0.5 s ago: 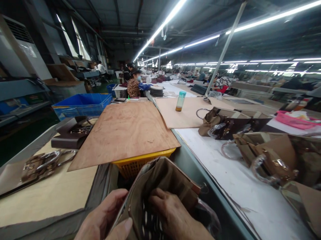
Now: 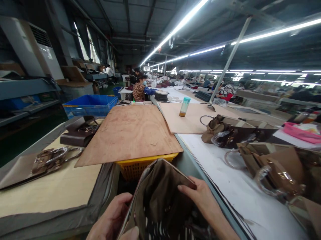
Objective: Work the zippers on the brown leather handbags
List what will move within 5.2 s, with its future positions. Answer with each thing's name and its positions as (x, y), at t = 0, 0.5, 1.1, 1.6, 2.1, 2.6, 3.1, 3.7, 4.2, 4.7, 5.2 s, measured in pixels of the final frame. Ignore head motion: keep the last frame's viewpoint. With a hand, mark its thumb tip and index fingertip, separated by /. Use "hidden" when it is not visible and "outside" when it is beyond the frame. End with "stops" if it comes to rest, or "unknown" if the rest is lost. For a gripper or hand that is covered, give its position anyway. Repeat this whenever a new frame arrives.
brown leather handbag: (163, 205) (161, 205) (159, 210) (161, 211) (166, 210) (170, 205) (169, 204) (171, 203) (175, 207) (177, 210) (176, 212)
right hand: (180, 185)/(183, 189) (188, 182)/(191, 186) (184, 200)/(190, 205) (186, 197)/(191, 202) (194, 195)/(197, 201) (197, 192)/(200, 199) (196, 184)/(202, 196) (196, 182)/(208, 196) (195, 185)/(195, 181) (195, 184)/(195, 191) (191, 181)/(189, 186)

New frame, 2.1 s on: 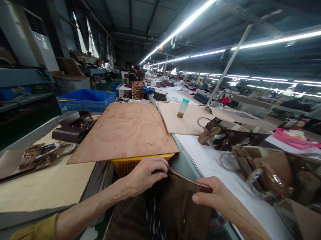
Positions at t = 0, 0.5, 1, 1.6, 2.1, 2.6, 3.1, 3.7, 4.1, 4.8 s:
brown leather handbag: (163, 212) (167, 207) (165, 205) (168, 204) (172, 208) (173, 211) (172, 213) (165, 209) (162, 206) (166, 209)
left hand: (168, 176)/(168, 178) (167, 171)/(167, 175) (167, 171)/(167, 175) (168, 170)/(168, 174) (169, 173)/(169, 179) (173, 176)/(173, 182) (174, 176)/(173, 183) (166, 184)/(168, 163) (151, 179)/(162, 183) (166, 183)/(165, 182)
right hand: (192, 197)/(194, 203) (195, 194)/(197, 201) (194, 185)/(199, 198) (194, 184)/(205, 198) (193, 187)/(192, 182) (192, 185)/(192, 193) (189, 182)/(186, 187) (180, 179)/(182, 187) (181, 182)/(186, 188) (176, 177)/(178, 180)

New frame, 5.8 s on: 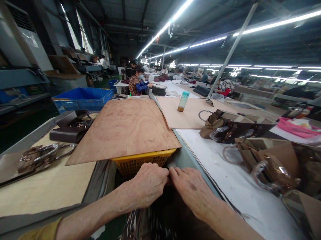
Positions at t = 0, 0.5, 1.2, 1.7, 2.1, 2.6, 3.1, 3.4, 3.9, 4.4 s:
brown leather handbag: (166, 213) (165, 209) (162, 220) (157, 224) (159, 226) (159, 227) (159, 229) (160, 231) (160, 235) (160, 231)
left hand: (164, 182)/(162, 186) (151, 184)/(167, 175) (162, 186)/(166, 186) (164, 189)/(163, 183) (143, 208)/(149, 192) (150, 188)/(145, 198) (150, 191)/(142, 198) (150, 193)/(143, 198) (153, 194)/(143, 198) (140, 196)/(140, 204)
right hand: (176, 182)/(173, 182) (174, 169)/(181, 178) (174, 184)/(182, 192) (164, 185)/(163, 188) (168, 187)/(168, 195) (164, 184)/(175, 192) (162, 185)/(172, 194) (165, 187)/(173, 194) (160, 196)/(166, 201) (158, 195)/(168, 199)

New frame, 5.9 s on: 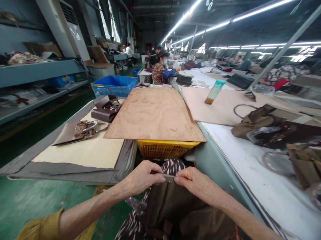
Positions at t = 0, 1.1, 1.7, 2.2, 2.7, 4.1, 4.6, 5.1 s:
brown leather handbag: (186, 215) (186, 215) (186, 171) (168, 179) (169, 187) (182, 182) (174, 185) (180, 193)
left hand: (162, 179)/(163, 184) (173, 179)/(173, 184) (150, 140)/(150, 135) (157, 159)/(158, 154) (138, 151)/(141, 149) (149, 168)/(151, 167) (141, 158)/(141, 156) (150, 162)/(151, 160)
right hand: (177, 179)/(187, 189) (170, 198)/(165, 185) (220, 148)/(213, 137) (197, 170)/(201, 156) (202, 177)/(205, 163) unknown

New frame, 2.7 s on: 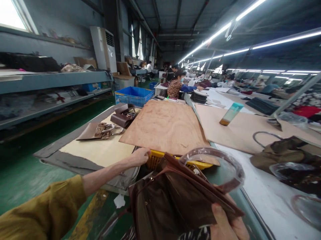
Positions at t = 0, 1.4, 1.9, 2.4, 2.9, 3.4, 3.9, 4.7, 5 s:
brown leather handbag: (178, 203) (192, 202) (185, 202) (190, 212) (189, 209) (187, 207) stops
left hand: (150, 160)/(153, 159) (160, 179)/(162, 179) (154, 166)/(155, 164) (162, 172)/(163, 171) (162, 170)/(162, 170) (161, 170)/(161, 171) (164, 170)/(162, 170) (165, 172)/(163, 170) (163, 171)/(165, 170)

